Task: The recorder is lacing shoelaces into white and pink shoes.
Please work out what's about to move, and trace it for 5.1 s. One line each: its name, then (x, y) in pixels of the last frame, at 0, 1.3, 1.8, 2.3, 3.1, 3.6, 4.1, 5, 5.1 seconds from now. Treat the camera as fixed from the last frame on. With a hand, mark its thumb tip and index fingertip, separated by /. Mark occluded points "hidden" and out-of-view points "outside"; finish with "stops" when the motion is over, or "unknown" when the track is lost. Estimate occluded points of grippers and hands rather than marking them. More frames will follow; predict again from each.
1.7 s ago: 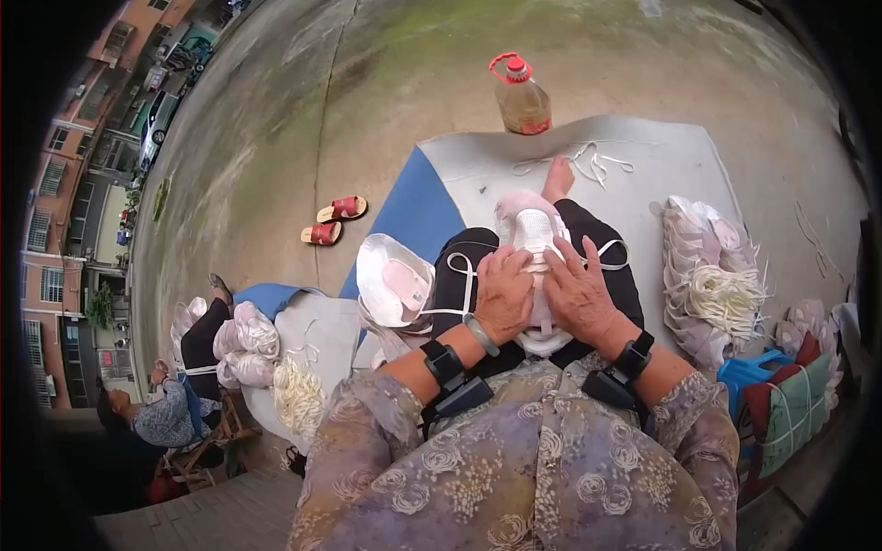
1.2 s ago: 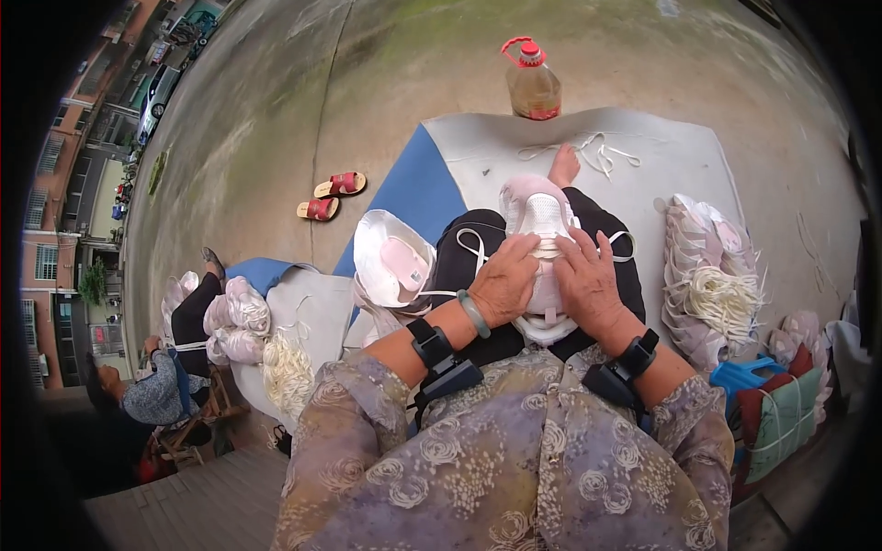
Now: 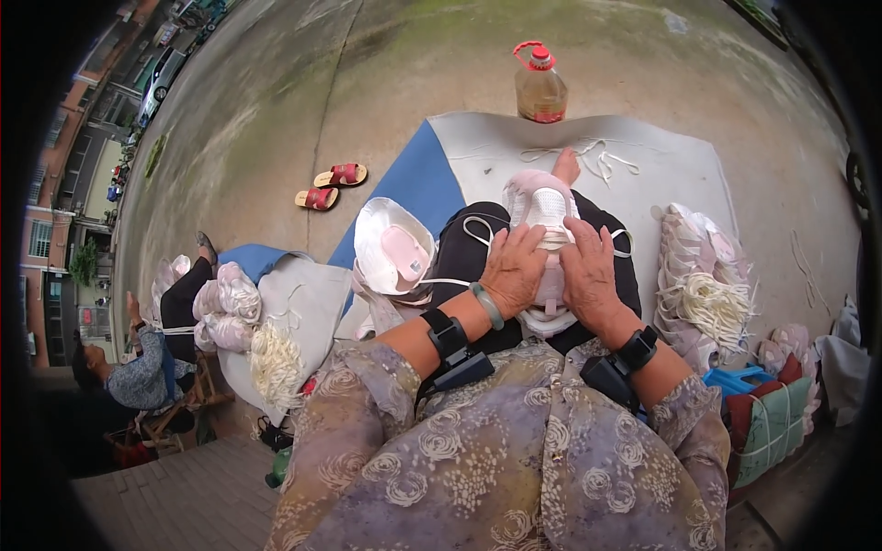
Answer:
left hand: (539, 271)/(542, 258) (539, 270)/(534, 258) (499, 268)/(469, 250) (520, 267)/(494, 249) (521, 270)/(505, 255) (540, 262)/(542, 249) (547, 257)/(549, 248) (571, 261)/(570, 247) (565, 275)/(565, 260)
right hand: (567, 268)/(567, 255) (588, 265)/(591, 251) (572, 270)/(579, 260) (583, 276)/(582, 272) (657, 284)/(656, 282) (657, 288)/(662, 264) (558, 278)/(571, 247) (576, 272)/(576, 241) (582, 279)/(583, 245)

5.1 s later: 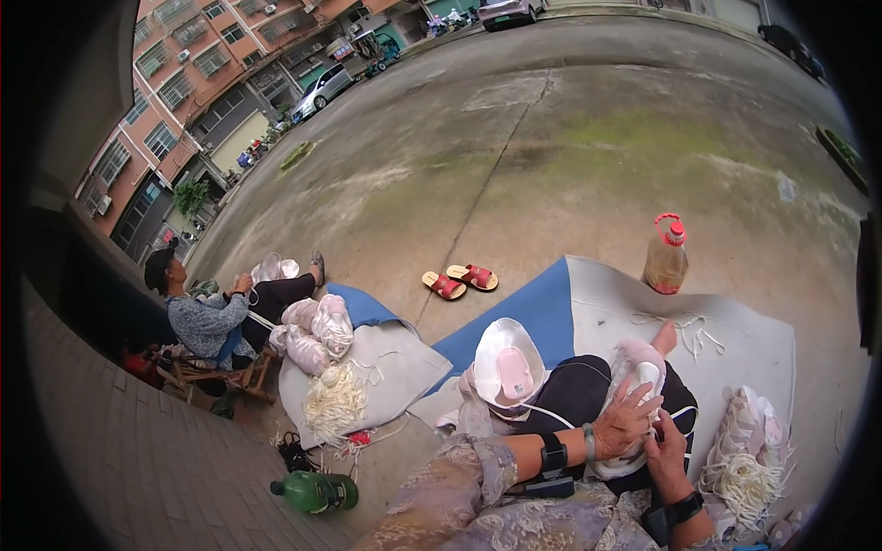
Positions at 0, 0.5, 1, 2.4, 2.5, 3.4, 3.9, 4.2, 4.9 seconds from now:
white shoelace: (648, 402) (621, 402) (632, 406) stops
left hand: (640, 432)/(644, 420) (472, 385)/(468, 381) (603, 413)/(601, 407) (593, 459)/(579, 450) (590, 453)/(575, 449) (561, 461)/(546, 459) (544, 459)/(528, 457) (534, 455)/(520, 452) (546, 447)/(533, 449)
right hand: (650, 439)/(661, 411) (634, 437)/(660, 402) (634, 439)/(666, 403) (641, 419)/(643, 417) (642, 417)/(645, 418) (646, 422)/(650, 421) (647, 417)/(649, 421) (637, 411)/(647, 416) (655, 413)/(655, 414)

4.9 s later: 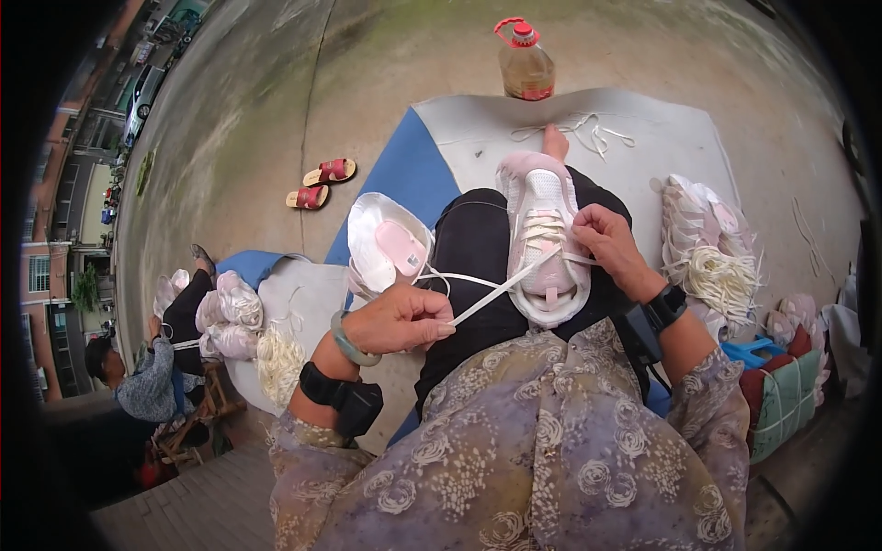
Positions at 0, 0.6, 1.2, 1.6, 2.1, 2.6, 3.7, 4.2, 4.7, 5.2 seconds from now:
left hand: (450, 329)/(436, 338) (501, 281)/(510, 283) (514, 257)/(511, 260) (517, 265)/(502, 258) (516, 279)/(507, 262) (516, 270)/(509, 258) (496, 326)/(532, 300) (280, 528)/outside (298, 507)/outside (499, 256)/(498, 256)
right hand: (575, 231)/(575, 233) (723, 233)/(686, 220) unknown

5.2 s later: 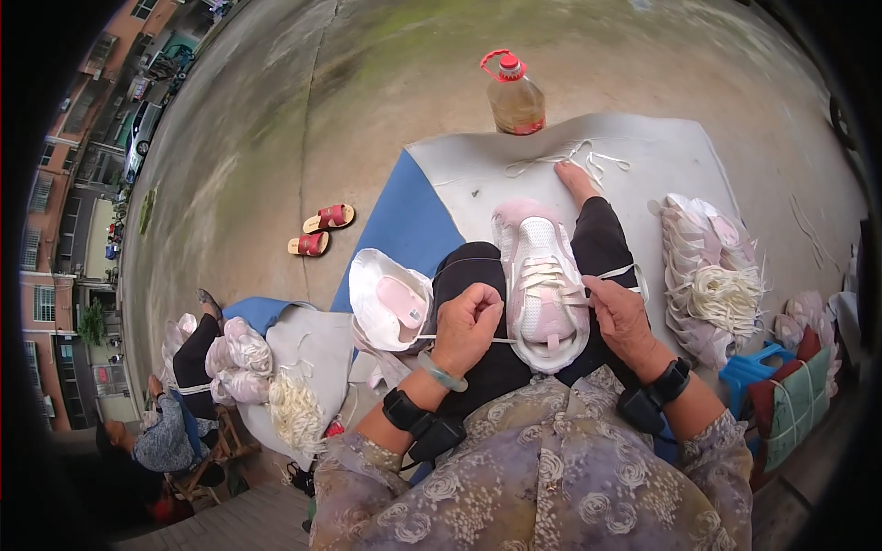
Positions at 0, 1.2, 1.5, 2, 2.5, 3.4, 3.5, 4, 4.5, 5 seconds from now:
left hand: (501, 311)/(500, 311) (523, 314)/(533, 296) (524, 309)/(535, 290) (531, 303)/(534, 287) (544, 304)/(543, 293) (545, 300)/(539, 285) (546, 300)/(538, 283) (543, 307)/(541, 287) (423, 317)/(419, 310) (510, 301)/(512, 290)
right hand: (591, 298)/(587, 281) (563, 298)/(563, 294) (559, 297)/(557, 288) (557, 292)/(555, 282) (560, 298)/(562, 292) (555, 292)/(556, 287) (555, 292)/(557, 287) (577, 286)/(574, 283) (614, 226)/(605, 227) (590, 245)/(589, 238)

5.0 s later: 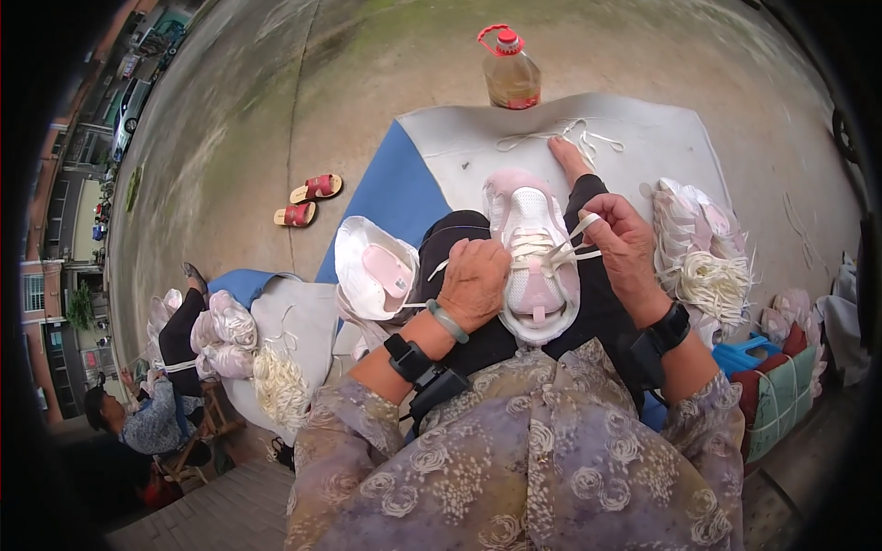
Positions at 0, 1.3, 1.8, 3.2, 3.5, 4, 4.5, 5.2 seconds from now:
left hand: (501, 271)/(503, 260) (289, 321)/(293, 320) (288, 289)/(291, 300) (498, 268)/(497, 277) (499, 278)/(494, 289) (495, 265)/(494, 274) (498, 264)/(492, 273) (511, 258)/(503, 262)
right hand: (585, 217)/(584, 210) (714, 280)/(715, 274) (721, 247)/(720, 265) (568, 263)/(570, 267) (571, 267)/(575, 272) (572, 267)/(574, 263) (564, 267)/(578, 267) (568, 265)/(582, 269)

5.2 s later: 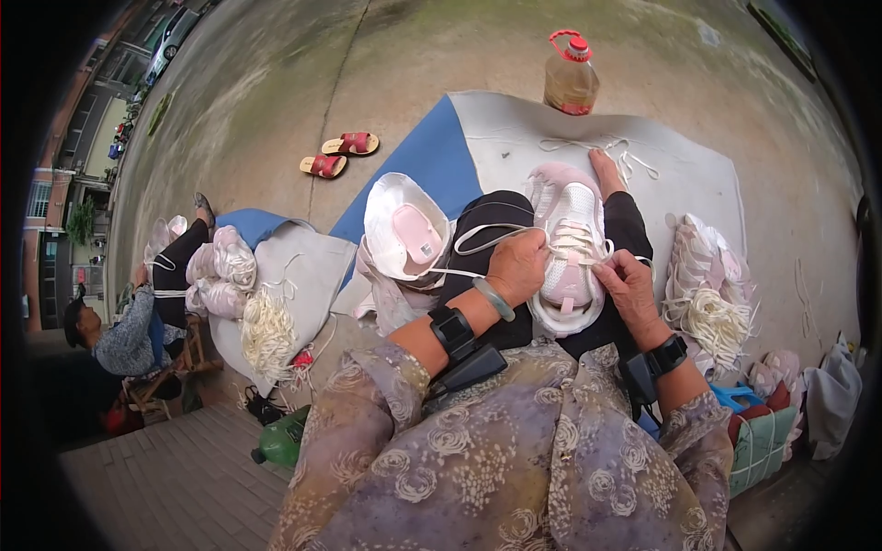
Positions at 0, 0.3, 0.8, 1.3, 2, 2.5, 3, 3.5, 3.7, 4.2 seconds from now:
left hand: (543, 250)/(534, 251) (546, 250)/(530, 246) (549, 275)/(544, 252) (548, 268)/(547, 258) (548, 275)/(551, 258) (512, 244)/(510, 233) (533, 236)/(539, 227) (531, 252)/(534, 243) (534, 260)/(541, 251) (535, 260)/(542, 249)
right hand: (595, 269)/(606, 275) (582, 274)/(585, 272) (563, 265)/(558, 264) (555, 266)/(553, 260) (665, 311)/(668, 309) (639, 308)/(645, 294) (606, 302)/(611, 294) (654, 345)/(657, 341) (670, 359)/(673, 355) (646, 346)/(654, 343)

